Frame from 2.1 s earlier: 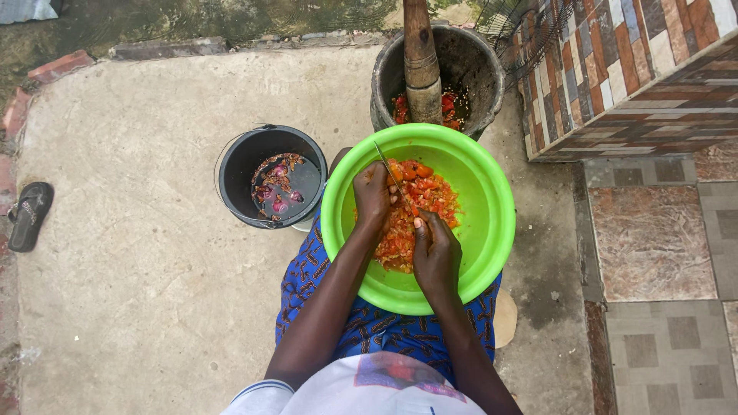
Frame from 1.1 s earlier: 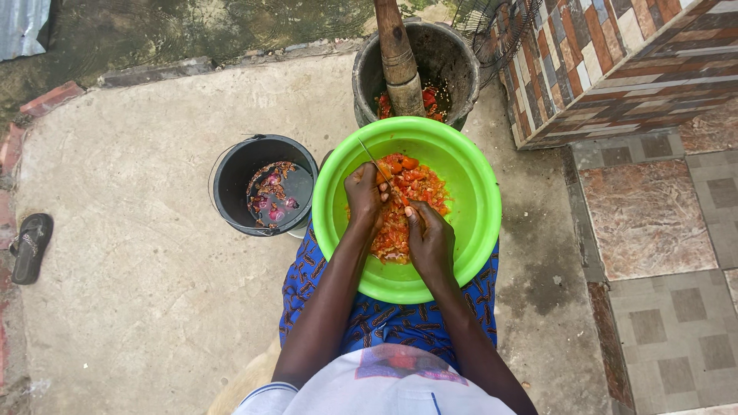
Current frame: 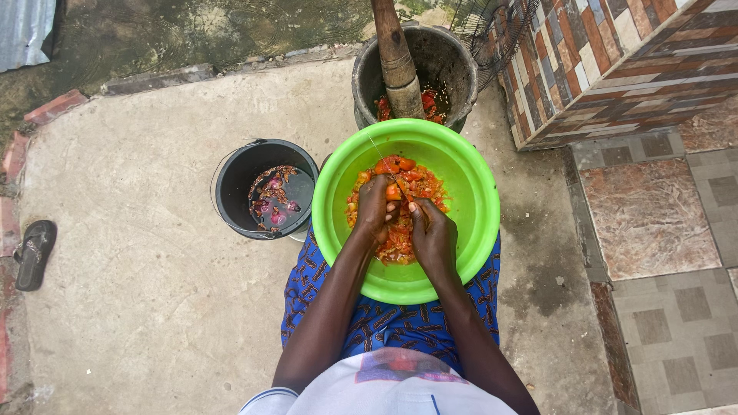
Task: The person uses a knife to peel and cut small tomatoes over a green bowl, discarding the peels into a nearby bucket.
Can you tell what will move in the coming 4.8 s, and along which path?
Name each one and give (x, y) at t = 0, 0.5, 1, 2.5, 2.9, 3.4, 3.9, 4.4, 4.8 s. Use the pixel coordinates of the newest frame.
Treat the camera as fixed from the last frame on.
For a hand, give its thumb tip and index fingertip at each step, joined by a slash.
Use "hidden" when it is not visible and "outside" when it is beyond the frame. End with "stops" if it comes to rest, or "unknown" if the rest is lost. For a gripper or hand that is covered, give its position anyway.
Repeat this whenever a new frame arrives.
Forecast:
small orange-red tomato: (393, 193) (378, 170) (393, 187) (391, 191) (394, 199) (385, 180) (388, 183) (385, 185) (382, 187)
left hand: (387, 180)/(391, 185) (373, 156)/(376, 165) (384, 174)/(385, 191) (386, 178)/(403, 174) (390, 184)/(401, 189) (370, 168)/(383, 172) (375, 165)/(383, 178) (366, 164)/(380, 168) (375, 171)/(387, 178)

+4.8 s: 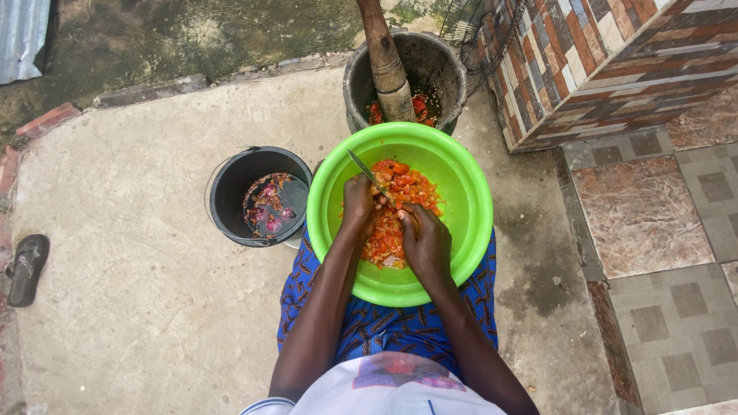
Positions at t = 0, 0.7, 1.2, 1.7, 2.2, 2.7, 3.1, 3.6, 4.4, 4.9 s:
small orange-red tomato: (376, 190) (392, 201) (387, 200) (370, 175) (381, 190) (390, 197) (375, 188) (384, 194) (378, 187) (387, 192)
left hand: (368, 175)/(381, 181) (388, 185)/(399, 195) (384, 182)/(398, 188) (354, 169)/(368, 177) (367, 178)/(373, 197) (385, 184)/(398, 190) (364, 174)/(370, 186) (376, 177)/(388, 187) (368, 177)/(376, 189) (381, 182)/(384, 191)

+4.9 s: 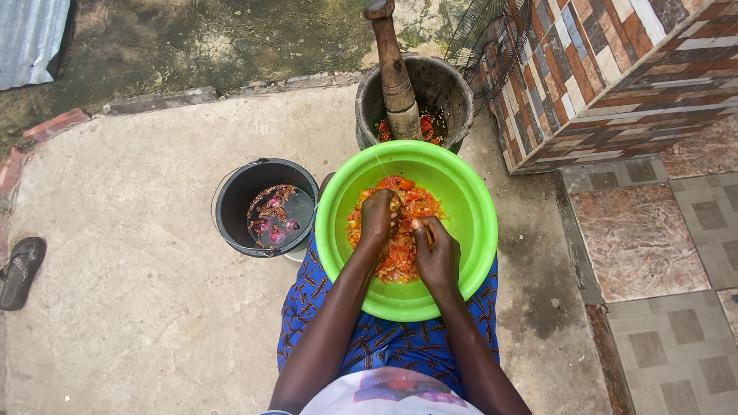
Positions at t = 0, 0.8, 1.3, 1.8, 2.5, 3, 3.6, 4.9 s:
small orange-red tomato: (394, 204) (398, 208) (386, 200) (397, 205) (389, 201) (395, 202) (388, 189) (391, 205)
left hand: (389, 194)/(392, 202) (388, 196)/(400, 203) (373, 187)/(382, 198) (393, 193)/(392, 203) (376, 187)/(382, 193) (393, 186)/(395, 192) (380, 187)/(388, 194) (384, 192)/(383, 202)

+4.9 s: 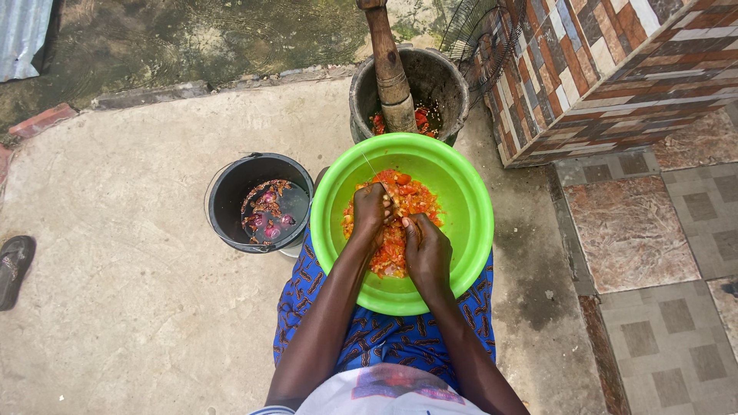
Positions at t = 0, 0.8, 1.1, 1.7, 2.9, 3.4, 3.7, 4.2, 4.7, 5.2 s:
knife with wooden handle: (393, 202) (395, 200) (398, 196) (398, 199) (407, 197) (415, 196) (414, 196) (412, 196) (403, 196) (406, 193)
small red tomato: (402, 179) (402, 179) (402, 179) (402, 179) hidden (393, 177) (394, 176) (395, 177) (392, 182) (396, 195)
left hand: (382, 187)/(381, 198) (379, 186)/(387, 191) (389, 187)/(402, 190) (387, 188)/(393, 191) (371, 188)/(378, 185) (393, 179)/(391, 167) (388, 175)/(396, 166) (389, 176)/(390, 170) (390, 177)/(387, 172) (401, 192)/(406, 184)
right hand: (407, 220)/(409, 219) (408, 219)/(410, 222) (409, 215)/(411, 217) (411, 217)/(413, 218) (415, 212)/(418, 211) (423, 213)/(417, 214) (424, 212)/(413, 217) (421, 213)/(409, 218) (413, 215)/(417, 208) (418, 218)/(423, 211)

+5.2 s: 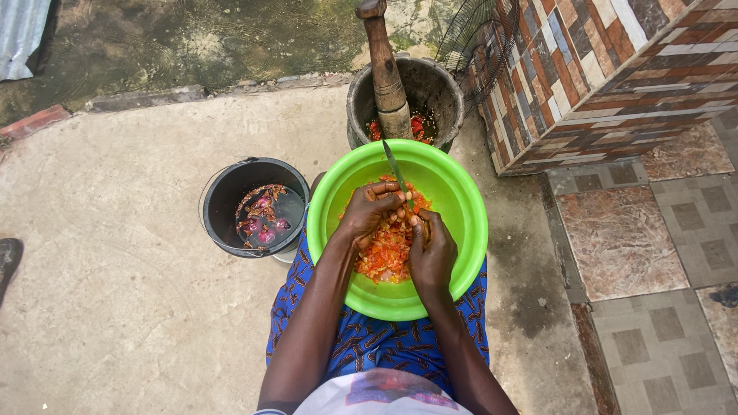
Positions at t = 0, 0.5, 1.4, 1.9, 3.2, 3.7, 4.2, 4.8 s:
left hand: (400, 194)/(406, 187) (395, 188)/(400, 177) (387, 180)/(396, 172) (388, 179)/(398, 173) (390, 185)/(393, 178) (399, 193)/(400, 188) (388, 187)/(398, 182) (405, 196)/(402, 199)
right hand: (417, 220)/(421, 214) (411, 221)/(415, 218) (418, 215)/(405, 228) (419, 214)/(407, 231) (414, 216)/(399, 228) (414, 212)/(401, 227) (422, 213)/(407, 214) (416, 214)/(407, 218)

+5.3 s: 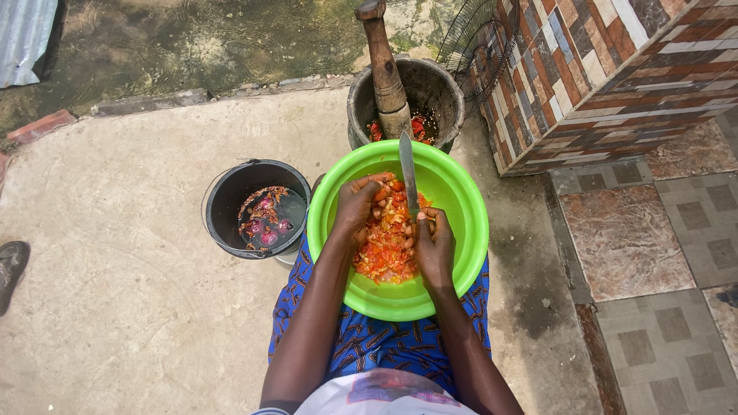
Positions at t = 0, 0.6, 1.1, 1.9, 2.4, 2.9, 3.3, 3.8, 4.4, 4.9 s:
knife with wooden handle: (412, 196) (417, 193) (407, 213) (407, 213) (407, 213) (407, 213) (407, 213) (411, 201) (413, 189) (410, 193)
small red tomato: (379, 190) (387, 187) (391, 193) (397, 196) (386, 195) (384, 195) (390, 194) (396, 195) (391, 176) (390, 175)
left hand: (380, 184)/(389, 182) (398, 184)/(401, 186) (405, 190)/(407, 187) (402, 194)/(400, 184) (400, 189)/(403, 184) (397, 188)/(402, 185) (391, 187)/(398, 184) (390, 191)/(396, 182) (379, 172)/(391, 170) (379, 169)/(388, 168)
right hand: (420, 215)/(417, 214) (425, 212)/(421, 211) (419, 218)/(422, 215) (409, 193)/(413, 182) (431, 177)/(431, 172) (467, 163)/(470, 162) (406, 202)/(417, 193) (409, 211)/(413, 206) (413, 198)/(411, 199) (409, 200)/(407, 198)

